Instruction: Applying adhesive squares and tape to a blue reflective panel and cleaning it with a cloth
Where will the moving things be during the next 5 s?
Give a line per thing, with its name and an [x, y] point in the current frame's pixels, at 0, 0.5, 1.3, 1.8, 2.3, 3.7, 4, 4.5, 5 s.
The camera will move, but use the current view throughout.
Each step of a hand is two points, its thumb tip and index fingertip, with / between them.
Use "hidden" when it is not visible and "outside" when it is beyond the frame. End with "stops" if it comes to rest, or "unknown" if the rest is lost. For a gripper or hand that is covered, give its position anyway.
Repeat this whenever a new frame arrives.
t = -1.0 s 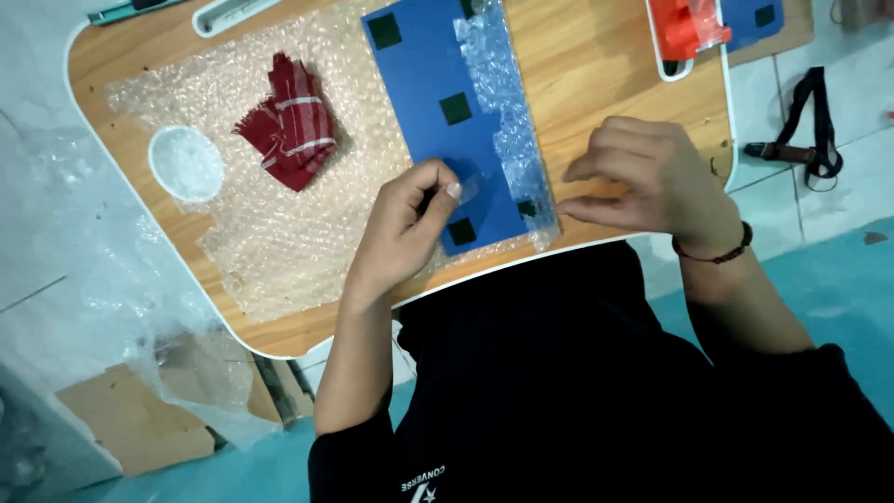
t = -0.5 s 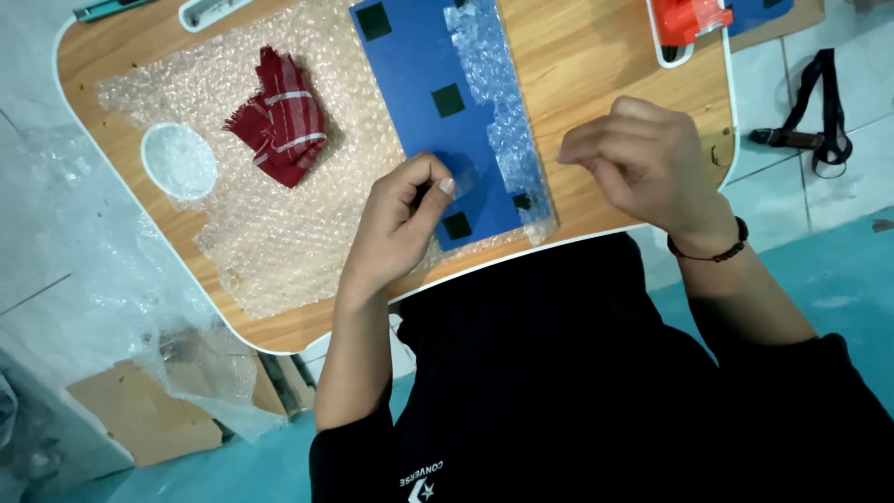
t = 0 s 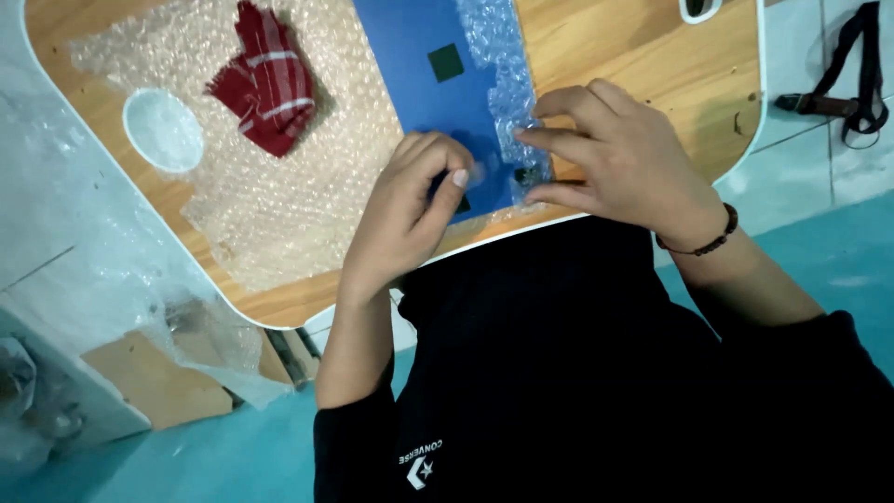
piece of clear tape: [476, 173] [503, 167] [506, 170] [506, 167] [504, 164] hidden hidden hidden hidden
left hand: [464, 169]/[461, 191] [493, 167]/[487, 179] [493, 163]/[485, 177] [493, 164]/[479, 176] [520, 163]/[473, 176] [508, 166]/[466, 178] [506, 167]/[454, 168] [493, 164]/[438, 180] [496, 176]/[443, 185]
right hand: [522, 203]/[522, 133] [518, 208]/[521, 137] [504, 212]/[513, 141] [504, 214]/[513, 145] [505, 216]/[515, 146] [510, 226]/[506, 154] stops

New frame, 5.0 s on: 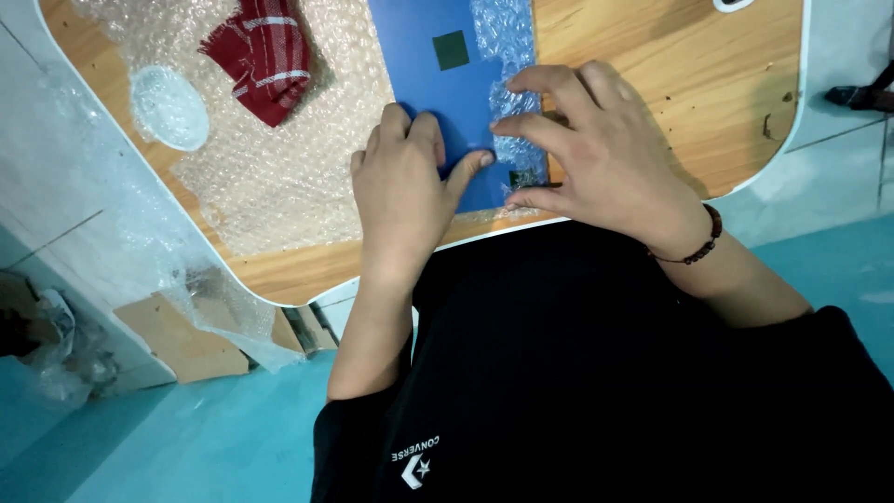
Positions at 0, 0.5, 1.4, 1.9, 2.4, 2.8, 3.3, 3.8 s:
red plaid cloth: [261, 59] [261, 59] [261, 59] [261, 59] [261, 59] [261, 59] [270, 51] [670, 141]
left hand: [490, 155]/[435, 162] [498, 139]/[434, 151] [472, 155]/[437, 162] [504, 134]/[434, 137] [494, 140]/[438, 144] [370, 169]/[365, 177] [295, 93]/[241, 41] [380, 203]/[377, 161]
right hand: [502, 209]/[501, 128] [501, 210]/[500, 127] [497, 209]/[497, 130] [496, 211]/[500, 127] [493, 212]/[500, 124] [511, 172]/[520, 116] [466, 164]/[477, 131] [657, 127]/[664, 89]

